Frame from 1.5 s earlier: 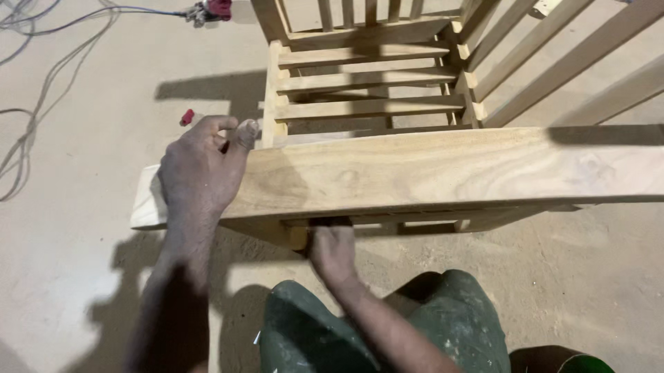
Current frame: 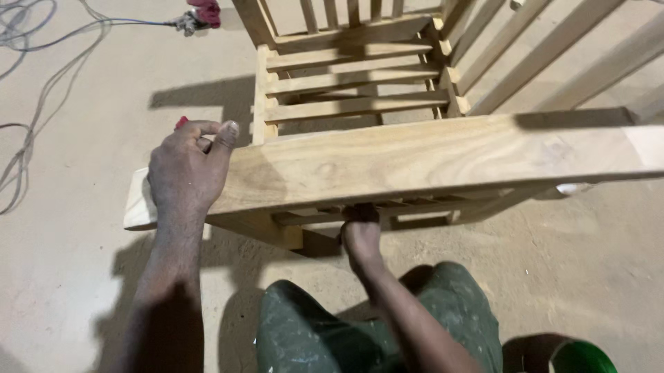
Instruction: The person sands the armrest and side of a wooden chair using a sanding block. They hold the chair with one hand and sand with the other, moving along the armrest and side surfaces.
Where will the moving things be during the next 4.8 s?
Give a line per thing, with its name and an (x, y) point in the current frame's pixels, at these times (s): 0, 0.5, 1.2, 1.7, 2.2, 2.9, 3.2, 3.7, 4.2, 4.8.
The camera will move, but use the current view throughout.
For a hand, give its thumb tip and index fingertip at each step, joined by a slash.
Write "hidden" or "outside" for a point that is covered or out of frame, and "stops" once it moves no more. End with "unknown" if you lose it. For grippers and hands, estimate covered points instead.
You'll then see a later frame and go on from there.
small dark sanding block: (359, 212) hidden hidden (359, 220) (394, 217) (385, 224) (380, 227) (384, 216) (389, 215) (414, 218)
right hand: (350, 215)/(351, 207) (352, 214)/(349, 220) (339, 224)/(339, 223) (343, 232)/(351, 206) (385, 231)/(394, 205) (383, 206)/(381, 212) (386, 204)/(382, 219) (374, 210)/(375, 208) (382, 220)/(384, 211) (419, 212)/(412, 212)

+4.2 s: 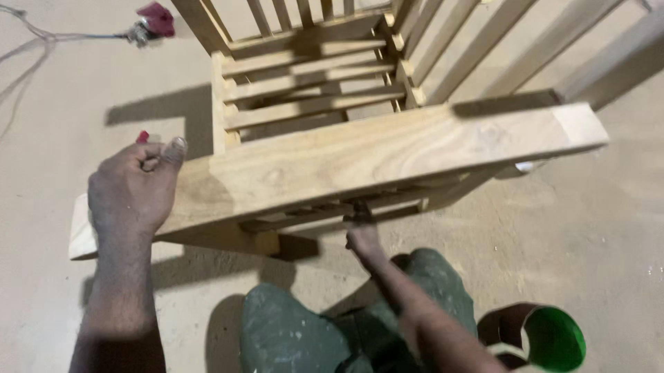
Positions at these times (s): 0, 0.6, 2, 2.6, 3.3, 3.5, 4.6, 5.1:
small dark sanding block: (359, 210) (383, 210) (379, 205) (378, 207) (411, 279) (420, 265) (409, 218) (405, 203)
left hand: (180, 144)/(166, 157) (183, 146)/(174, 161) (184, 145)/(173, 157) (187, 146)/(176, 158) (411, 283)/(396, 248) (408, 272)/(410, 260) (451, 188)/(449, 189) (438, 192)/(442, 193)
right hand: (352, 216)/(354, 206) (387, 204)/(381, 205) (368, 207)/(385, 187) (386, 199)/(378, 198) (413, 293)/(400, 237) (437, 284)/(428, 220) (548, 63)/(543, 67) (545, 63)/(548, 74)

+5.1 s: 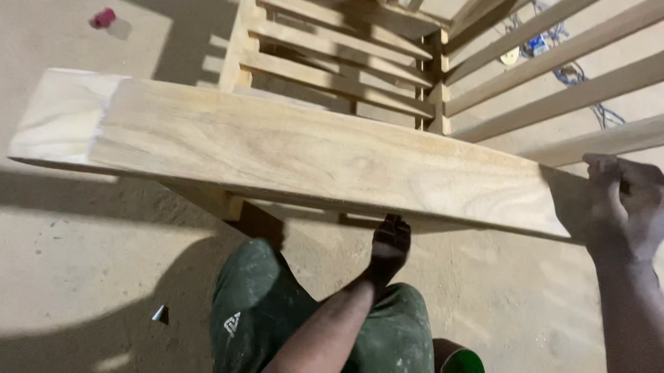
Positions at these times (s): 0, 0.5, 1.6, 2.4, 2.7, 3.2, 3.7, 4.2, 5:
small dark sanding block: (392, 223) hidden hidden (373, 215) (370, 209) (393, 212) (372, 207) hidden hidden
left hand: (428, 226)/(430, 228) (457, 230)/(454, 234) (438, 209)/(436, 194) (384, 230)/(372, 202) (377, 218)/(368, 197) (407, 210)/(399, 208) (393, 207)/(399, 205) (409, 218)/(408, 215) (422, 212)/(419, 216)
right hand: (599, 165)/(586, 173) (602, 164)/(583, 173) (590, 161)/(571, 171) (607, 165)/(580, 169) (602, 162)/(583, 172) (613, 171)/(588, 173) (584, 167)/(589, 166) (575, 178)/(584, 175) (573, 171)/(582, 169)

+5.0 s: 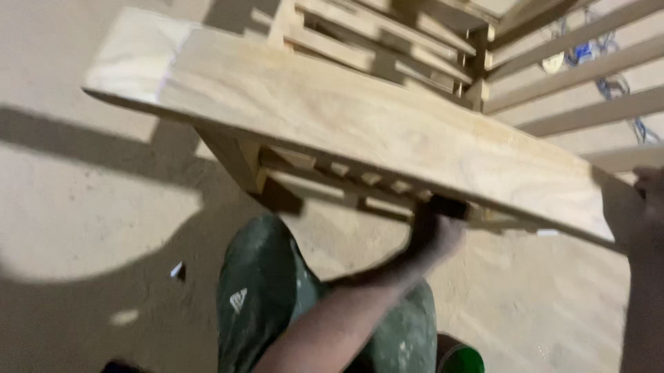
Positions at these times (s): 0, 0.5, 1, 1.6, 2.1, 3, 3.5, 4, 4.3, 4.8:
small dark sanding block: hidden (395, 196) (420, 200) (404, 196) (373, 182) (402, 184) (328, 188) (374, 168) (342, 176) (363, 170)
left hand: (451, 207)/(447, 211) (422, 192)/(425, 190) (434, 201)/(434, 204) (415, 206)/(421, 187) (381, 196)/(378, 183) (400, 191)/(397, 179) (350, 208)/(340, 178) (368, 179)/(362, 168) (358, 189)/(354, 162) (364, 178)/(364, 162)
right hand: (618, 183)/(629, 181) (613, 193)/(630, 190) (619, 188)/(637, 185) (613, 174)/(636, 175) (621, 187)/(640, 179) (600, 166)/(597, 182) (599, 163)/(598, 175) (595, 156)/(593, 167) (592, 155)/(591, 162) (587, 161)/(578, 173)

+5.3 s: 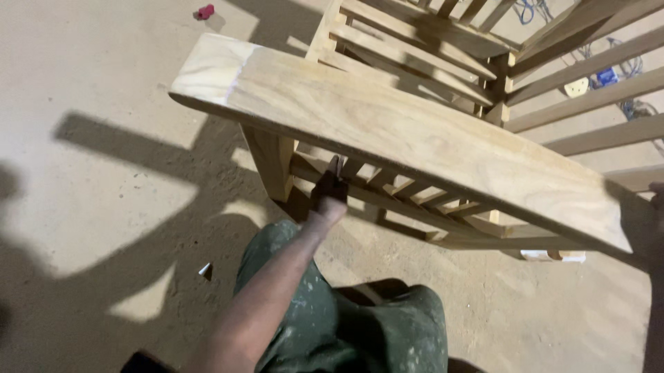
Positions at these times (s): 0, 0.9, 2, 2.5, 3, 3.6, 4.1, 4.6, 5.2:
small dark sanding block: (336, 172) (328, 228) (354, 172) (336, 184) (334, 185) (365, 206) hidden hidden (366, 181)
left hand: (342, 178)/(338, 164) (338, 244)/(349, 218) (359, 42)/(330, 28) (340, 52)/(319, 52) (329, 55)/(310, 57) (331, 54)/(316, 54) unknown

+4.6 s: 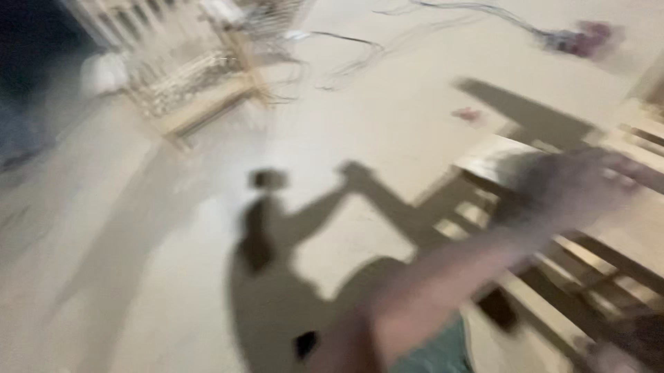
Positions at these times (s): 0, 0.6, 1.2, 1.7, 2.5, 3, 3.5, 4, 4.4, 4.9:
small dark sanding block: hidden (607, 328) outside outside outside outside outside outside outside outside
right hand: (584, 293)/(584, 293) (592, 327)/(616, 318) outside/(631, 368) outside outside outside outside outside outside outside

